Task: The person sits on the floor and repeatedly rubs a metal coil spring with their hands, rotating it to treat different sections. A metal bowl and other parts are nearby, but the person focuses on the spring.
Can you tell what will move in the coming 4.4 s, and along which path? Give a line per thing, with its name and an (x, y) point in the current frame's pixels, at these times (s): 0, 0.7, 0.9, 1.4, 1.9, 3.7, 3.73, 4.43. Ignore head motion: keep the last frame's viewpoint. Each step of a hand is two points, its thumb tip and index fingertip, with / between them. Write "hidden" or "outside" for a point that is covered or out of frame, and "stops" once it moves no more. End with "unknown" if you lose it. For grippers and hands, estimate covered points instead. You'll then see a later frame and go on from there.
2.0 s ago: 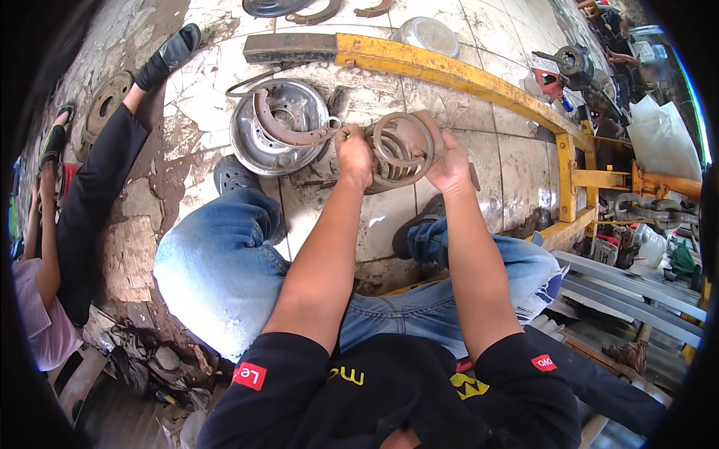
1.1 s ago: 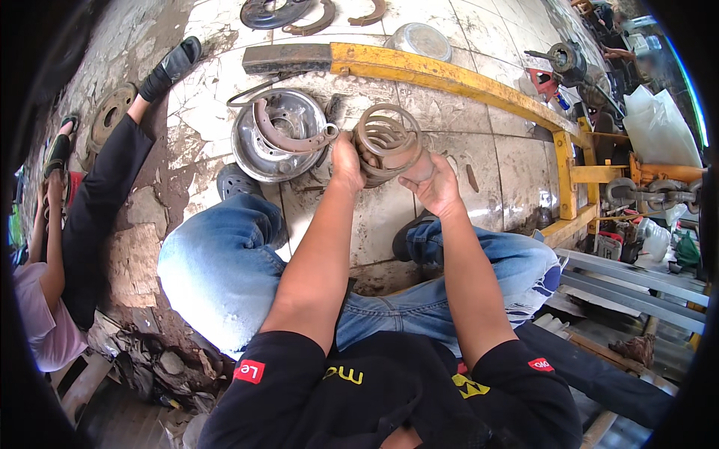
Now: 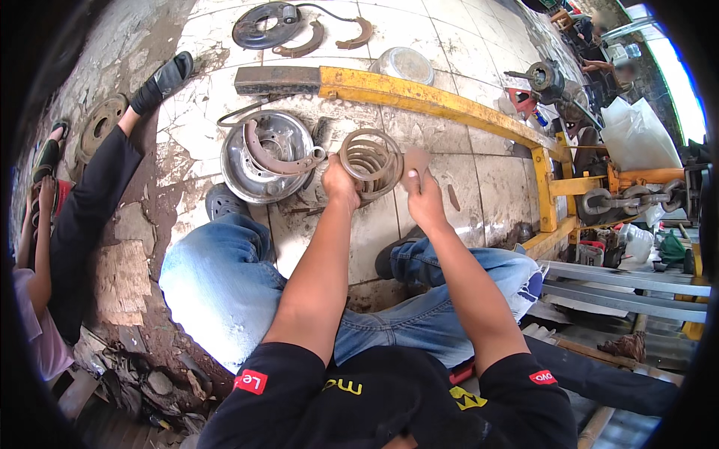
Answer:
rusty metal coil spring: (370, 162) (369, 160) (376, 160) (380, 160) (383, 161) (382, 162) (382, 162) (388, 169)
piece of sandpaper: (415, 166) (404, 172) (411, 158) (408, 173) (407, 171) (402, 153) (402, 153) (412, 175)
left hand: (332, 154)/(350, 156) (332, 151)/(351, 158) (340, 149)/(358, 157) (343, 148)/(360, 158) (346, 144)/(361, 156) (348, 146)/(365, 159) (349, 147)/(365, 160) (360, 148)/(373, 164)
right hand: (408, 174)/(414, 158) (402, 200)/(383, 182) (418, 182)/(395, 163) (411, 193)/(396, 178) (409, 199)/(393, 184) (402, 188)/(403, 178) (401, 190)/(403, 180) (404, 200)/(405, 191)

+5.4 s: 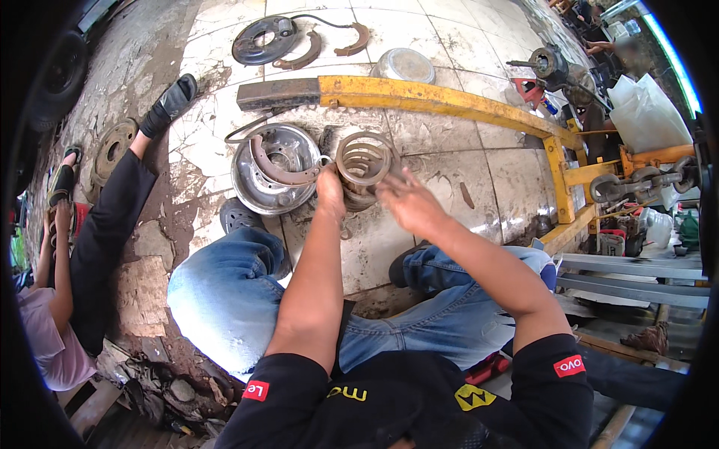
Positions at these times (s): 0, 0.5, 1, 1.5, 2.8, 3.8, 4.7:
piece of sandpaper: (392, 175) (431, 134) (405, 161) (394, 168) (406, 153) (382, 154) (374, 169)
left hand: (335, 162)/(351, 158) (326, 153)/(348, 153) (340, 143)/(343, 148) (337, 142)/(340, 148) (337, 144)/(341, 149) (347, 147)/(340, 154) (336, 156)/(357, 164)
right hand: (392, 199)/(387, 192) (436, 142)/(431, 135) (413, 156)/(405, 155) (405, 172)/(391, 172) (407, 170)/(407, 157) (384, 184)/(381, 156) (397, 196)/(370, 166)

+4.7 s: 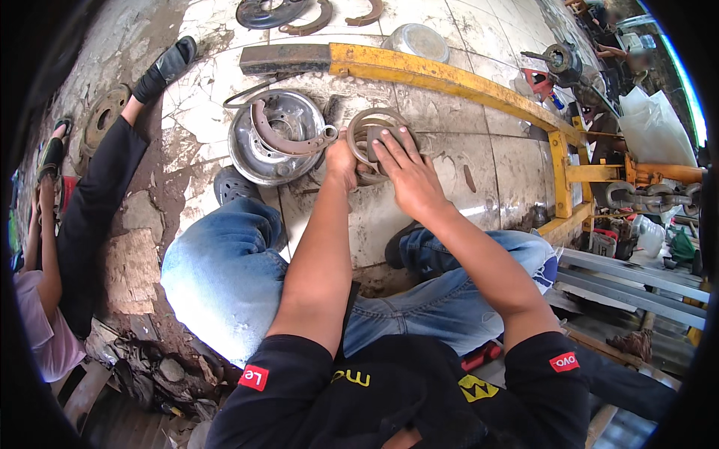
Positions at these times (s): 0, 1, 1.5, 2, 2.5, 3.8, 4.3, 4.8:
rusty metal coil spring: (375, 143) (381, 144) (385, 141) (385, 142) (385, 141) (383, 143) (390, 143) (392, 143)
piece of sandpaper: (384, 143) (400, 130) (408, 145) (397, 146) (404, 139) (418, 132) (418, 144) (419, 146)
left hand: (342, 126)/(365, 136) (350, 124)/(370, 135) (352, 122)/(371, 137) stops
right hand: (406, 172)/(380, 139) (413, 165)/(394, 133) (415, 183)/(401, 146) (377, 179)/(382, 145) (386, 166)/(391, 145) (405, 152)/(406, 129) (392, 169)/(394, 144) (386, 184)/(388, 155)

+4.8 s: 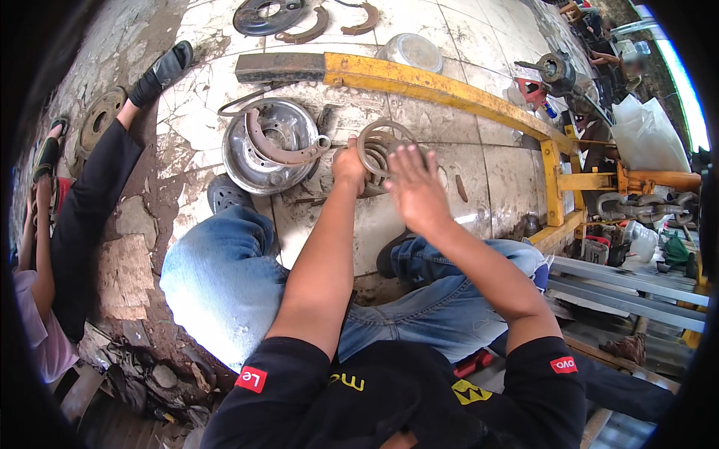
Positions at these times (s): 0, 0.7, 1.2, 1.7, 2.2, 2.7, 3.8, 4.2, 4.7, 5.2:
piece of sandpaper: (410, 158) (407, 157) (406, 159) (407, 159) (404, 166) (374, 120) (388, 120) (408, 141) (406, 191) (402, 197)
right hand: (377, 196)/(379, 167) (381, 186)/(383, 160) (383, 188)/(384, 158) (384, 192)/(382, 164) (395, 181)/(397, 158) (372, 135)/(376, 117) (395, 111)/(386, 124) (420, 123)/(401, 132) (423, 157)/(396, 161) (419, 166)/(394, 165)

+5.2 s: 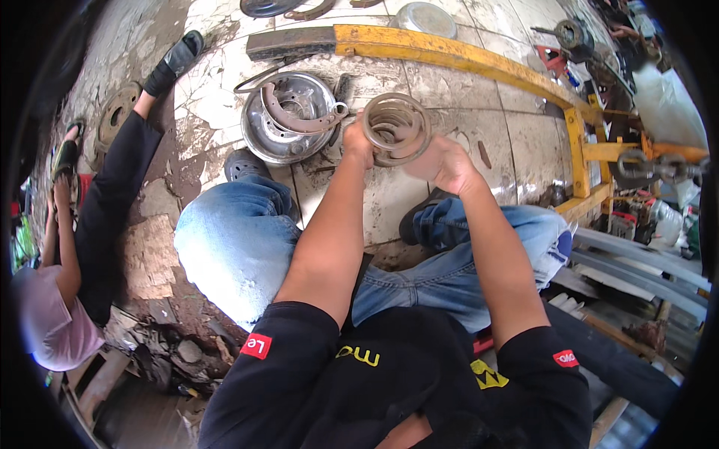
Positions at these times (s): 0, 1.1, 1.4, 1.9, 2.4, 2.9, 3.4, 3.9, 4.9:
rusty metal coil spring: (394, 129) (375, 136) (379, 136) (388, 136) (395, 133) (396, 133) (400, 136) stops
piece of sandpaper: (422, 159) (414, 161) (416, 153) (422, 158) (435, 133) (415, 148) (420, 149) (417, 163) (422, 166)
left hand: (358, 107)/(376, 119) (346, 120)/(358, 127) (353, 115)/(362, 124) (362, 112)/(371, 124) (365, 115)/(374, 126) (372, 106)/(375, 115) (370, 108)/(370, 124) (378, 114)/(378, 119) (378, 110)/(383, 126)
right hand: (439, 129)/(413, 128) (437, 129)/(411, 135) (441, 127)/(414, 133) (437, 133)/(415, 140) (437, 134)/(437, 119) (403, 168)/(397, 147) (401, 172)/(400, 153) (401, 180)/(402, 159) (413, 183)/(408, 163)

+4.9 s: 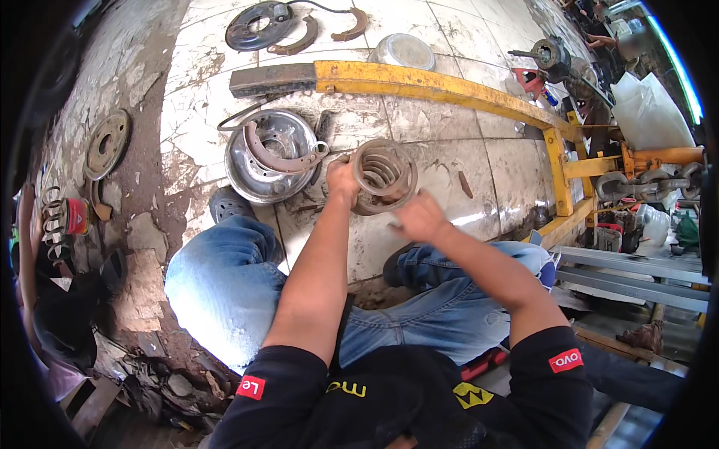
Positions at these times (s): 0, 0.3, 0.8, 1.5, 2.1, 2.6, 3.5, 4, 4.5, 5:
rusty metal coil spring: (383, 176) (384, 175) (391, 175) (388, 174) (394, 174) (392, 172) (394, 174) (395, 176) (395, 178) (402, 170)
piece of sandpaper: (403, 202) (396, 203) (406, 177) (396, 183) (399, 175) (398, 175) (408, 180) (398, 172) (399, 171) (423, 184)
left hand: (358, 148)/(363, 164) (359, 148)/(360, 164) (365, 151)/(365, 159) (366, 152)/(364, 166) (369, 154)/(365, 165) (366, 148)/(368, 159) (369, 152)/(369, 163) (370, 155)/(360, 159) (374, 156)/(365, 164) (376, 149)/(368, 162)
right hand: (395, 219)/(390, 199) (409, 231)/(398, 219) (413, 194)/(397, 181) (407, 215)/(387, 190) (406, 209)/(396, 181) (407, 207)/(394, 183) (436, 160)/(406, 165) (428, 144)/(393, 159) (429, 141)/(397, 154) (446, 169)/(412, 168)

